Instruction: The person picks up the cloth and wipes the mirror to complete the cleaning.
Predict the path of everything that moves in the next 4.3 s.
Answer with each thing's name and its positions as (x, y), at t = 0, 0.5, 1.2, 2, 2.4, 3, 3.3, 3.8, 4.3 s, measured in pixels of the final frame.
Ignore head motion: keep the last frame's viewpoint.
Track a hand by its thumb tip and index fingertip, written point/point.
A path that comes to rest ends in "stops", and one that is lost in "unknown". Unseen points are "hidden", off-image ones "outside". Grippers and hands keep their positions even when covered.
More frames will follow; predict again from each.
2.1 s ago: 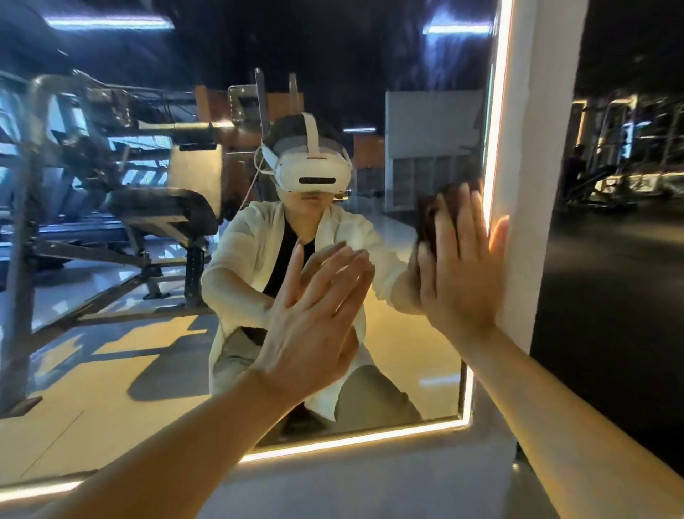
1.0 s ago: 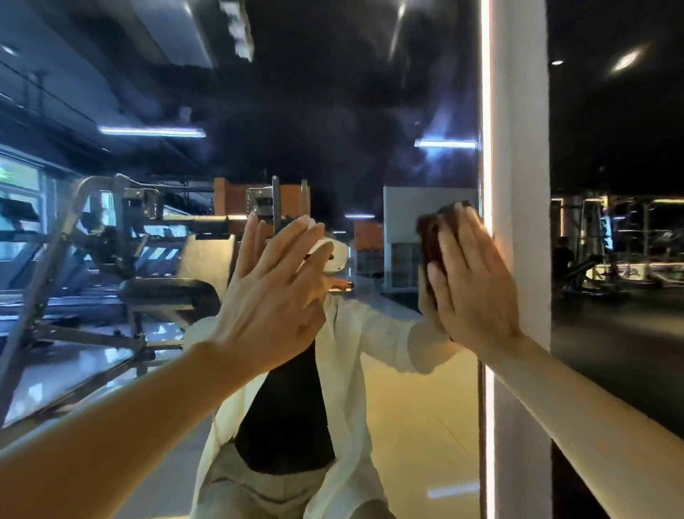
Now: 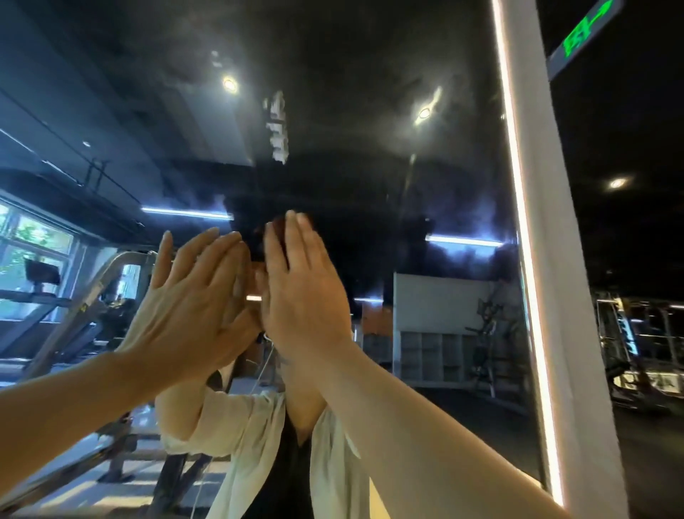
dark brown cloth: (282, 244) (473, 328) (285, 372) (197, 440) outside outside outside outside (422, 360)
left hand: (260, 301)/(244, 256) (251, 424)/(240, 345) outside/(218, 425) outside outside outside outside outside (260, 467)/(271, 385)
right hand: (261, 265)/(274, 224) (455, 342)/(474, 315) (275, 411)/(280, 356) (160, 497)/(180, 427) outside/(395, 495) outside outside outside (400, 369)/(427, 332)

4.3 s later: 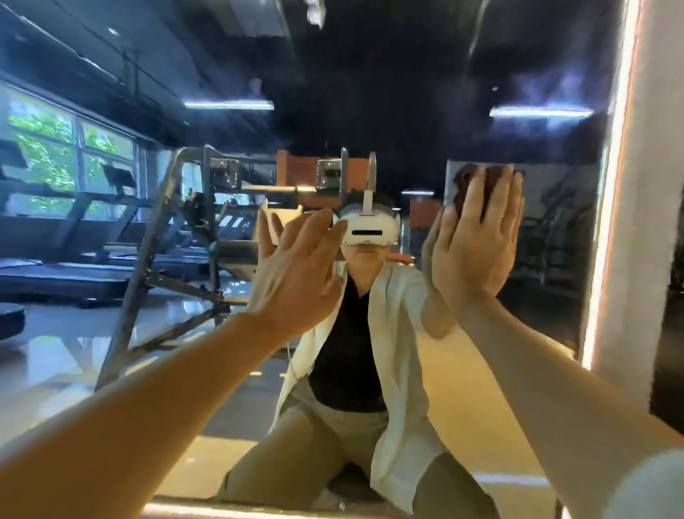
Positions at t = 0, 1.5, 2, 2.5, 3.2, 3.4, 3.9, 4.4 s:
dark brown cloth: (481, 193) (577, 5) (577, 52) (576, 100) (429, 44) (461, 31) (581, 38) (551, 317)
left hand: (341, 275)/(346, 216) (471, 103)/(468, 40) (419, 194)/(428, 123) (399, 184)/(404, 106) (397, 113)/(377, 66) (394, 113)/(373, 68) (478, 161)/(479, 80) (481, 347)/(492, 283)
right hand: (459, 200)/(488, 168) outside unknown

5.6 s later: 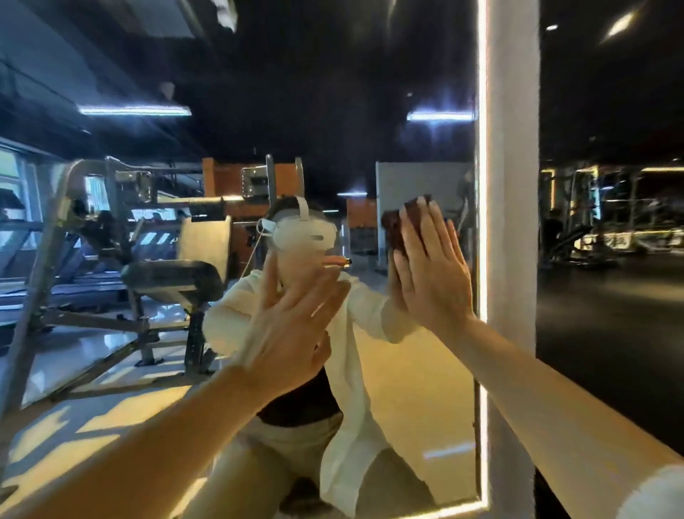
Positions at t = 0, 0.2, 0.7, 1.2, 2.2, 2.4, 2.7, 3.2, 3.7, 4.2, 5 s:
dark brown cloth: (411, 229) (418, 161) outside outside outside outside outside outside outside outside outside
left hand: (324, 335)/(343, 281) (340, 243)/(354, 195) (358, 2)/outside outside outside outside outside outside outside outside outside
right hand: (399, 247)/(405, 207) (405, 176)/(416, 139) outside outside outside outside outside outside outside outside outside

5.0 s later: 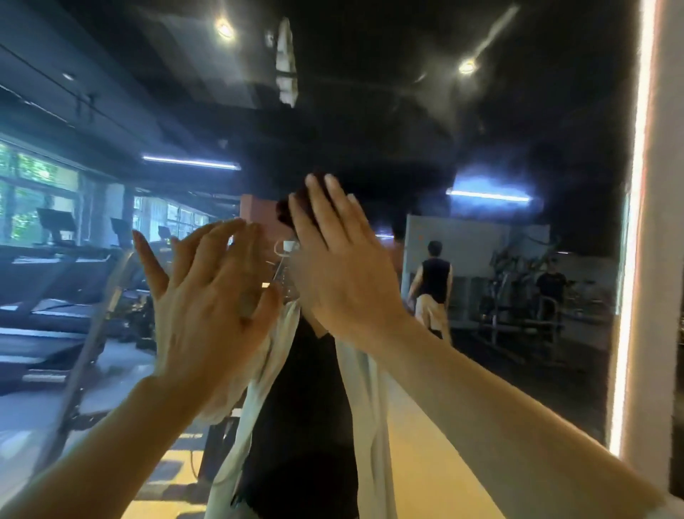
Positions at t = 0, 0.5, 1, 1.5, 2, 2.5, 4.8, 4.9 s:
dark brown cloth: (305, 214) (319, 142) (484, 106) (597, 49) (642, 27) (648, 76) hidden hidden
left hand: (276, 274)/(255, 230) (299, 238)/(291, 192) (449, 159)/(448, 111) (549, 103)/(540, 66) (626, 93)/(603, 62) (607, 133)/(618, 94) unknown
right hand: (298, 246)/(301, 195) (322, 156)/(317, 111) (478, 117)/(477, 74) (594, 11)/outside outside (665, 19)/outside unknown

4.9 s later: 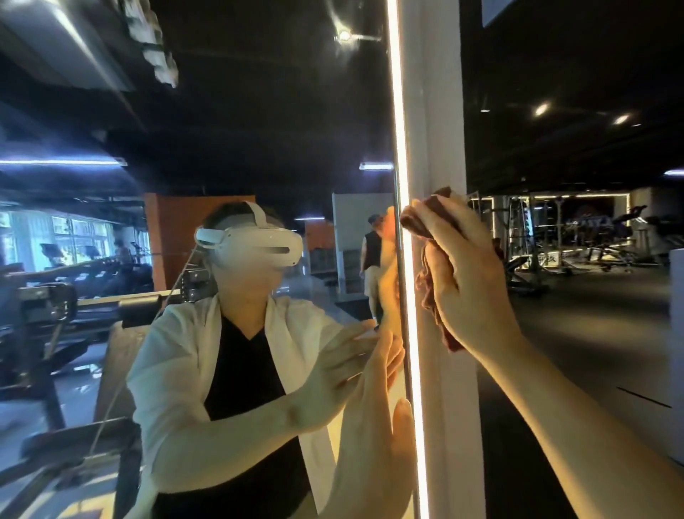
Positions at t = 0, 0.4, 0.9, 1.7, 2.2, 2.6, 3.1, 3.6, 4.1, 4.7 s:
dark brown cloth: hidden hidden (460, 349) (432, 492) outside outside outside outside outside outside

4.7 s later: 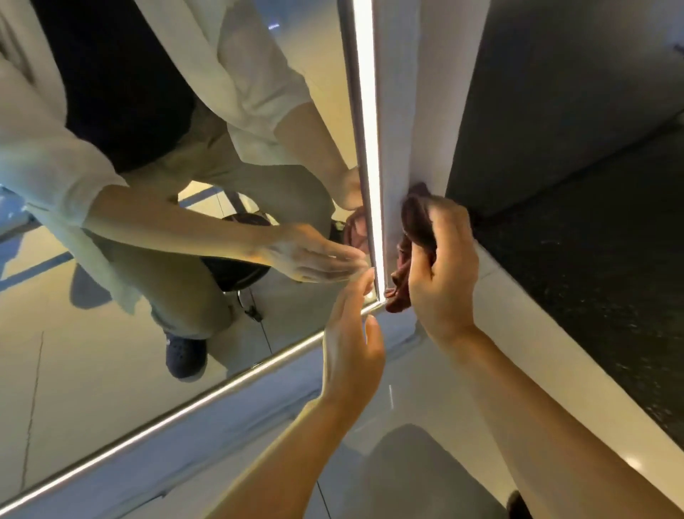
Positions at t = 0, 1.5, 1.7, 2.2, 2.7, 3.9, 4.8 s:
dark brown cloth: (414, 244) (369, 306) (378, 354) (373, 356) (382, 320) (320, 335) (264, 376)
left hand: (367, 317)/(368, 270) (310, 381)/(316, 343) (300, 387)/(305, 346) (320, 373)/(316, 339) (314, 370)/(308, 341) (242, 433)/(229, 394) (179, 460)/(161, 422)
right hand: (423, 231)/(424, 200) (366, 319)/(368, 302) (384, 331)/(382, 321) (399, 331)/(395, 315) (372, 324)/(393, 312) (325, 344)/(330, 320) (275, 380)/(270, 361)

